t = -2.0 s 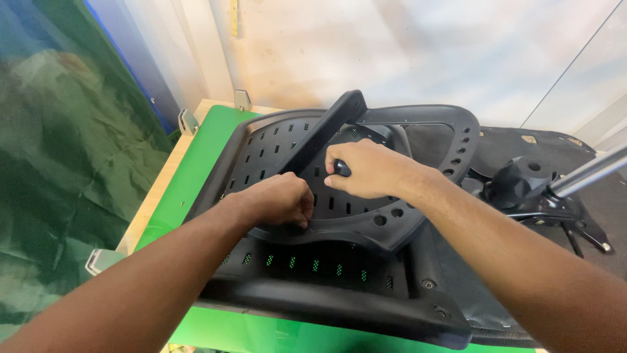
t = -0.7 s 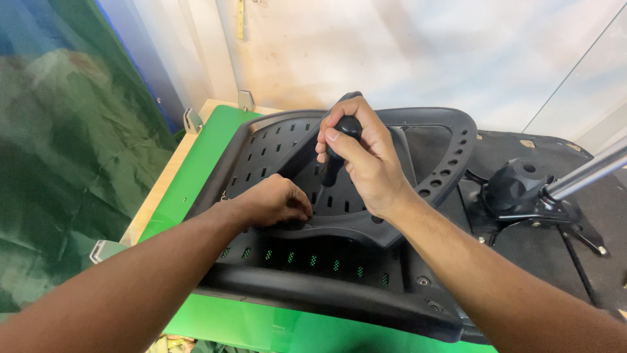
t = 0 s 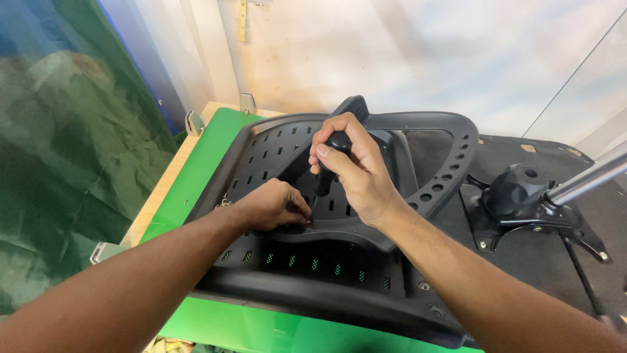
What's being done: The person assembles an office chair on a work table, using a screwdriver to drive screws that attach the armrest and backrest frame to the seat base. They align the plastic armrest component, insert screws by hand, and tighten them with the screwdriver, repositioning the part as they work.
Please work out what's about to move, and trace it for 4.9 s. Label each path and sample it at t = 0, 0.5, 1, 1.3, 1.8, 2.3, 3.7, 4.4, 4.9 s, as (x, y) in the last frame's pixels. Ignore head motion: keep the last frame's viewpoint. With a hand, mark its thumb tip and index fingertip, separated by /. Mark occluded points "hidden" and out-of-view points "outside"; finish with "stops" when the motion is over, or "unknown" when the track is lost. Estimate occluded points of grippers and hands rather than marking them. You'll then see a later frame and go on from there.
black-handled screwdriver: (331, 163) (331, 165) (324, 172) (307, 169) (288, 190) (285, 178) (276, 174) (276, 166) (277, 167)
left hand: (302, 223)/(308, 217) (303, 223)/(308, 216) (304, 223)/(311, 218) (303, 223)/(308, 219) (300, 230)/(305, 220) (297, 216)/(301, 198) (297, 203)/(290, 182) (297, 196)/(276, 184) (299, 199)/(281, 180)
right hand: (322, 149)/(322, 144) (322, 152)/(323, 146) (312, 159)/(313, 154) (308, 161)/(285, 148) (277, 194)/(255, 178) (269, 183)/(247, 156) (268, 170)/(260, 151) (269, 162)/(265, 142) (271, 165)/(264, 145)

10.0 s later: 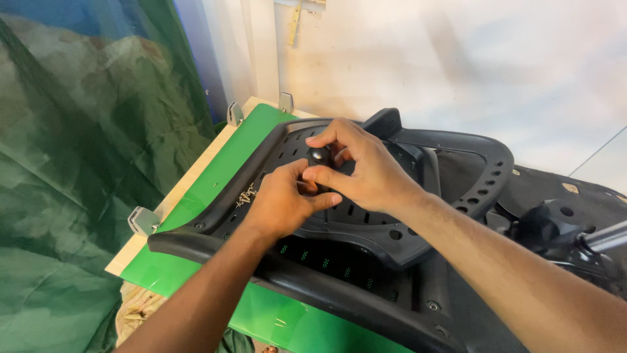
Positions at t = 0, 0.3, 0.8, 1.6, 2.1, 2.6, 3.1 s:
black-handled screwdriver: (319, 170) (317, 168) (314, 174) (314, 176) (314, 174) (313, 179) (308, 177)
left hand: (335, 202)/(315, 190) (328, 200)/(317, 191) (332, 206)/(317, 188) (326, 207)/(315, 198) stops
right hand: (309, 173)/(315, 147) (316, 163)/(307, 140) (309, 171)/(305, 153) (312, 173)/(301, 151) (310, 173)/(306, 149) (299, 177)/(296, 157) (307, 175)/(293, 151)

